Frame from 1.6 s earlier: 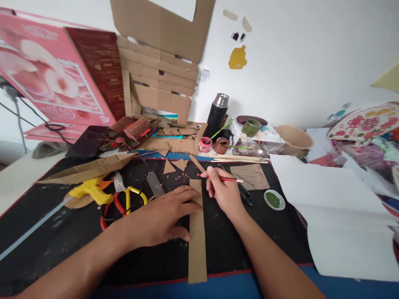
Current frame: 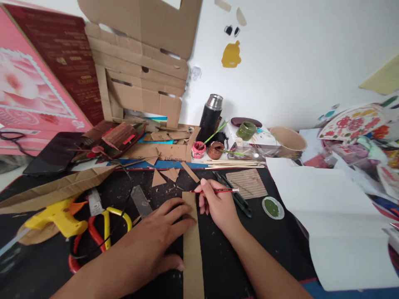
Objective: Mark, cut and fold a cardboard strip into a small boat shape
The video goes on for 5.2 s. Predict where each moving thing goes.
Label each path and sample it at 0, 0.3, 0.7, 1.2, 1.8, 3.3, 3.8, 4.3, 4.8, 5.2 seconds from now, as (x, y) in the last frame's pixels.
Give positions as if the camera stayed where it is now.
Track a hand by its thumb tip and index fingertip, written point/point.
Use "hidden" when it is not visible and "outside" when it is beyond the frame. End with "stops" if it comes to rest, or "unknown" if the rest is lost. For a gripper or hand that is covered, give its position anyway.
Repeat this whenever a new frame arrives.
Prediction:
long cardboard strip: (192, 242) (192, 241) (191, 236) (192, 247) (193, 249) (192, 246) (190, 239) (192, 244) (193, 249) (194, 250)
left hand: (179, 263)/(199, 229) (176, 260)/(198, 228) (177, 261)/(198, 228) (176, 256)/(195, 227) (180, 255)/(196, 229) (180, 258)/(194, 234) (172, 249)/(193, 227) (177, 257)/(194, 234) (180, 258)/(196, 233) (183, 259)/(196, 235)
right hand: (200, 177)/(196, 193) (201, 176)/(196, 192) (204, 175)/(198, 191) (204, 175)/(198, 191) (202, 177)/(197, 192) (208, 174)/(200, 189) (207, 173)/(200, 189) (208, 175)/(199, 190) stops

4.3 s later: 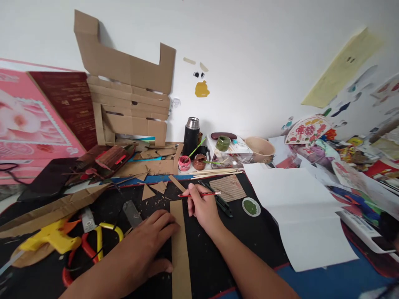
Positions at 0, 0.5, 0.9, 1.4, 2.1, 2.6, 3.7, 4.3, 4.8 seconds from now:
long cardboard strip: (180, 248) (181, 252) (181, 252) (179, 250) (178, 251) (181, 253) (178, 242) (180, 239) (180, 238)
left hand: (166, 262)/(181, 238) (168, 262)/(183, 236) (171, 261)/(182, 237) (170, 261)/(182, 235) (166, 258)/(180, 234) (170, 260)/(182, 236) outside/(197, 275) outside/(198, 267) outside/(199, 267)

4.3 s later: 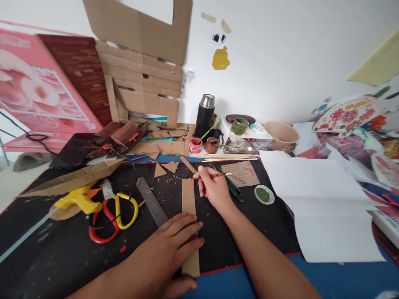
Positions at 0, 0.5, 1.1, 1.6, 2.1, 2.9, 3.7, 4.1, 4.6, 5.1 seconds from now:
long cardboard strip: (190, 216) (189, 215) (189, 216) (189, 215) (189, 214) (179, 214) (182, 216) (203, 223) (201, 219) (195, 224)
left hand: (188, 283)/(206, 243) (191, 283)/(206, 243) (188, 286)/(206, 243) (187, 285)/(206, 243) (186, 281)/(203, 243) (175, 249)/(175, 221) (157, 218)/(181, 208) (194, 210)/(200, 204) (204, 253)/(214, 230) (193, 253)/(209, 237)
right hand: (197, 164)/(195, 179) (196, 164)/(194, 179) (196, 165)/(193, 180) (200, 162)/(195, 177) (203, 160)/(197, 175) (206, 159)/(199, 172) (206, 159)/(200, 173) (204, 159)/(199, 175) stops

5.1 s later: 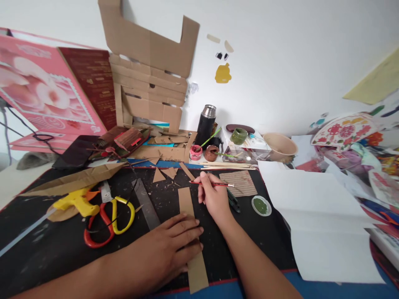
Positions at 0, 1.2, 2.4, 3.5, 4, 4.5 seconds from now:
left hand: (187, 264)/(204, 248) (190, 247)/(201, 229) (191, 250)/(192, 230) (190, 247)/(189, 236) stops
right hand: (201, 169)/(196, 184) (196, 171)/(192, 187) (193, 174)/(190, 188) stops

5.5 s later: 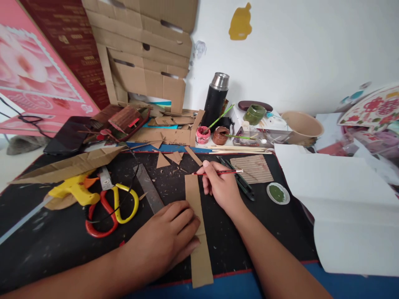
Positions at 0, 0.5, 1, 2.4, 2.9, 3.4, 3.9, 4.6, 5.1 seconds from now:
long cardboard strip: (198, 227) (198, 227) (198, 227) (198, 226) (195, 225) (196, 218) (198, 221) stops
red pencil: (219, 172) (219, 173) (220, 172) (220, 173) (230, 169) (228, 173) stops
metal ruler: (152, 194) (152, 194) (152, 194) (152, 194) (152, 194) (152, 194) (149, 188) (157, 192) (180, 202)
left hand: (201, 239)/(200, 225) (200, 238)/(200, 224) (202, 237)/(199, 226) (201, 237)/(199, 226) (196, 277)/(214, 239) (191, 282)/(216, 243) (150, 224)/(177, 221) (158, 218)/(171, 229) (177, 235)/(187, 253)
right hand: (203, 159)/(198, 175) (201, 159)/(198, 176) (202, 159)/(199, 175) (204, 159)/(199, 175) (219, 151)/(209, 168) (214, 155)/(204, 170) (215, 154)/(206, 171) (216, 153)/(207, 169) (213, 155)/(204, 171)

